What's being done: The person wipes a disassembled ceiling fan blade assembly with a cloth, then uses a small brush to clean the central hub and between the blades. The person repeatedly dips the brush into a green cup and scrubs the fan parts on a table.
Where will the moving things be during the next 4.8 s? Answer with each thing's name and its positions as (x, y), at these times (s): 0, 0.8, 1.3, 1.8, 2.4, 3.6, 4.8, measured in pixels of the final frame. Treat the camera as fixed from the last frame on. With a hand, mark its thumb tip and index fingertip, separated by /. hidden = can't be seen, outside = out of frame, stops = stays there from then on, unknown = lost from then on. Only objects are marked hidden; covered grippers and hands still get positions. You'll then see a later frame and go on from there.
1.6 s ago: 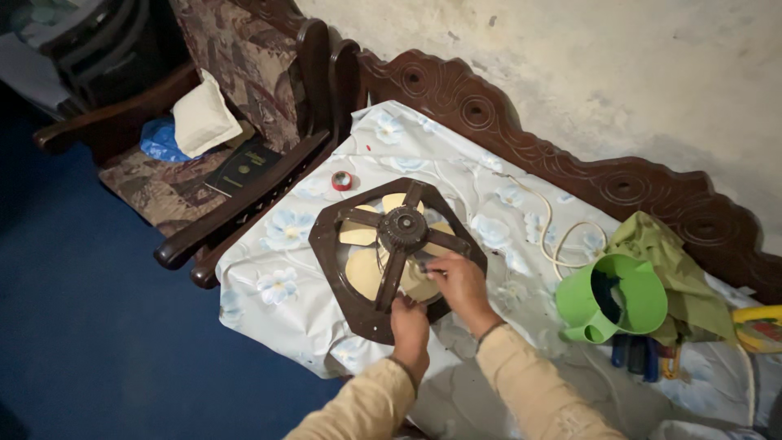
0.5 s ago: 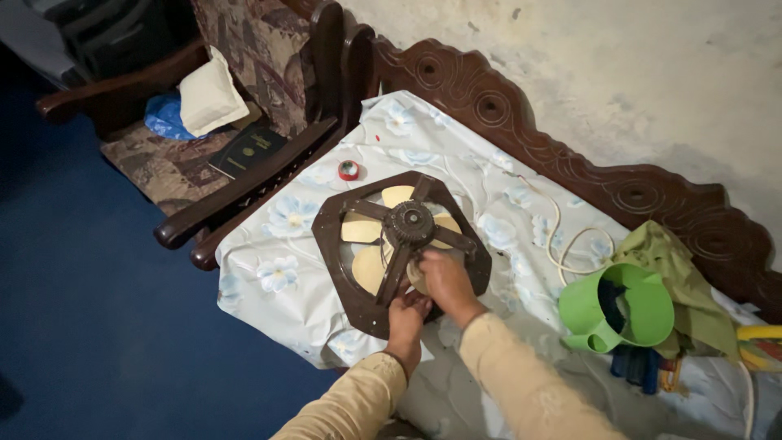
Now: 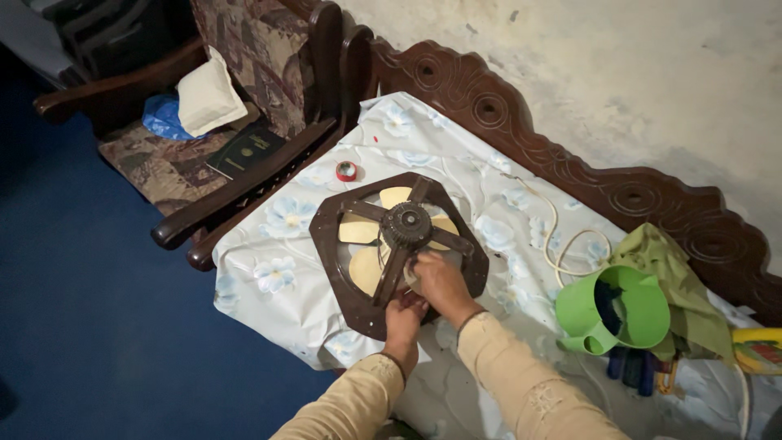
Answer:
small dark scrubbing pad: (413, 259) (425, 283) (443, 281) (425, 282) (438, 278) (431, 277) (442, 273)
right hand: (423, 276)/(414, 272) (446, 299)/(430, 283) (442, 286)/(438, 281) (434, 292)/(433, 292) (437, 284)/(432, 280) (438, 291)/(433, 290) (445, 280)/(441, 279)

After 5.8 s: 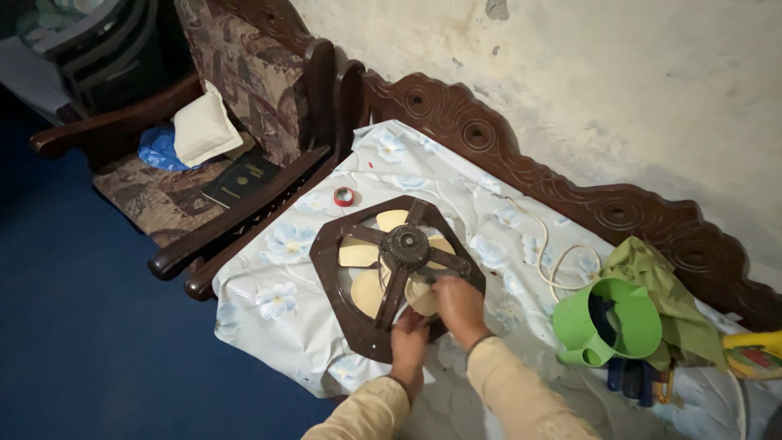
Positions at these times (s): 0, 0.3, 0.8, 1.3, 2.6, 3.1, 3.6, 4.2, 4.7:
small dark scrubbing pad: (431, 282) (418, 292) (438, 280) (436, 284) (415, 282) (419, 282) (439, 292) (444, 291) (439, 299)
left hand: (425, 324)/(422, 302) (433, 341)/(438, 330) (431, 343)/(414, 322) (437, 337)/(411, 314) (429, 318)/(429, 294) stops
right hand: (435, 290)/(431, 289) (420, 306)/(421, 302) (444, 290)/(438, 282) (447, 291)/(434, 278) (427, 301)/(420, 298) (424, 294)/(423, 295) (438, 302)/(437, 298) (443, 301)/(442, 300) (445, 303)/(443, 300)

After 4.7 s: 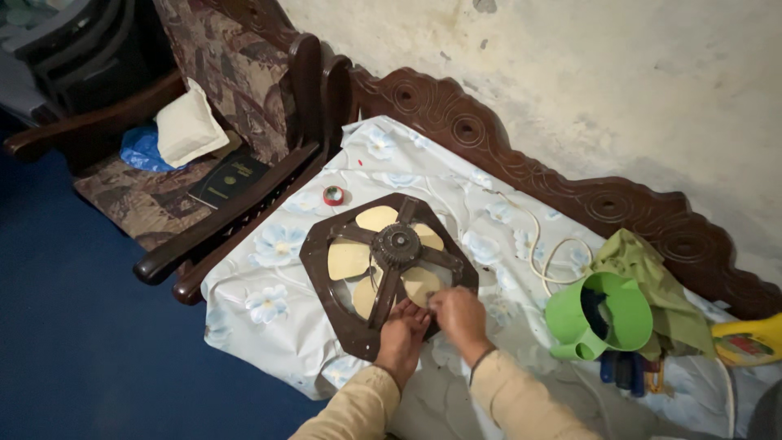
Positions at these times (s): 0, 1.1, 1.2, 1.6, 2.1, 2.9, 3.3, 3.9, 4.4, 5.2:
small dark scrubbing pad: (431, 297) hidden hidden hidden hidden (419, 296) (426, 299) (415, 290) (419, 293) (426, 299)
right hand: (437, 301)/(435, 299) (596, 306)/(593, 309) (596, 304)/(594, 307) (616, 310)/(621, 303) (420, 300)/(413, 297) (428, 298)/(423, 299) (433, 306)/(424, 305) (423, 304)/(414, 296) (437, 306)/(424, 296) (436, 307)/(433, 306)

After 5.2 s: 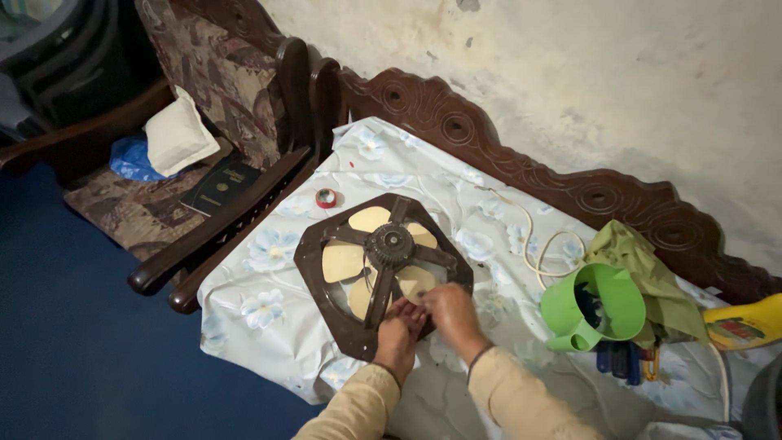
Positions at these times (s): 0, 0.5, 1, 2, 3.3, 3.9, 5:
small dark scrubbing pad: (422, 296) (423, 291) (424, 290) (430, 286) (431, 287) (420, 292) (403, 282)
right hand: (432, 304)/(429, 302) (429, 295)/(428, 292) (426, 295)/(425, 292) (434, 296)/(433, 294) (432, 290)/(432, 296) (423, 300)/(421, 303) (418, 298)/(409, 293)

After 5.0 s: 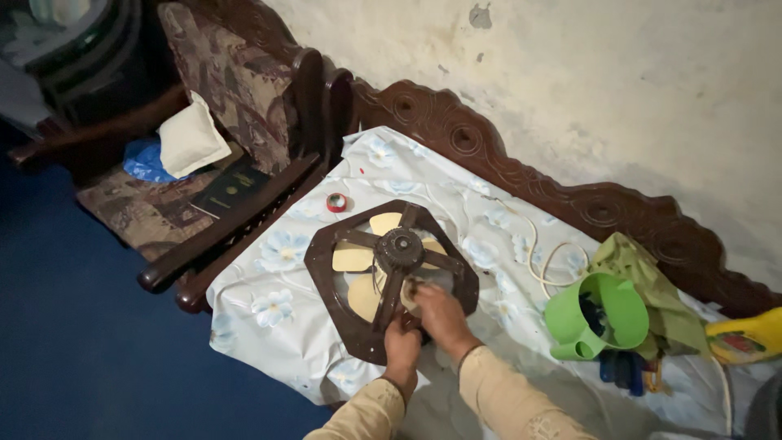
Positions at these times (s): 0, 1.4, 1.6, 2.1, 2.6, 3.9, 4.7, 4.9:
small dark scrubbing pad: (412, 290) (415, 284) (409, 300) (424, 273) (417, 286) (420, 304) (411, 288) (429, 287)
right hand: (427, 306)/(418, 301) (416, 289)/(418, 290) (419, 310)/(414, 309) (429, 288)/(427, 291) (428, 294)/(422, 298) (425, 308)/(426, 309) (419, 299)/(413, 296) (436, 299)/(431, 298)

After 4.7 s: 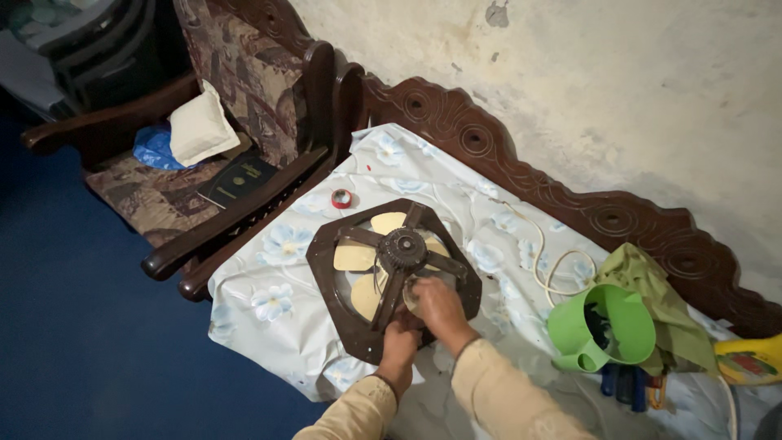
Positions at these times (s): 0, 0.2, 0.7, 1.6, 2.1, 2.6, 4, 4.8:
small dark scrubbing pad: (412, 286) (430, 286) (431, 287) (432, 292) (411, 295) (410, 293) (413, 290) (439, 291)
left hand: (419, 332)/(419, 299) (418, 338)/(417, 299) (421, 338)/(421, 305) (442, 337)/(425, 301) (421, 315)/(425, 303) (422, 322)/(415, 295) (416, 314)/(414, 297) (419, 321)/(417, 298)
right hand: (419, 297)/(413, 295) (436, 298)/(432, 297) (438, 297)/(435, 298) (438, 298)/(433, 294) (421, 301)/(414, 300) (428, 305)/(417, 297) (420, 304)/(414, 300) (442, 300)/(442, 298)

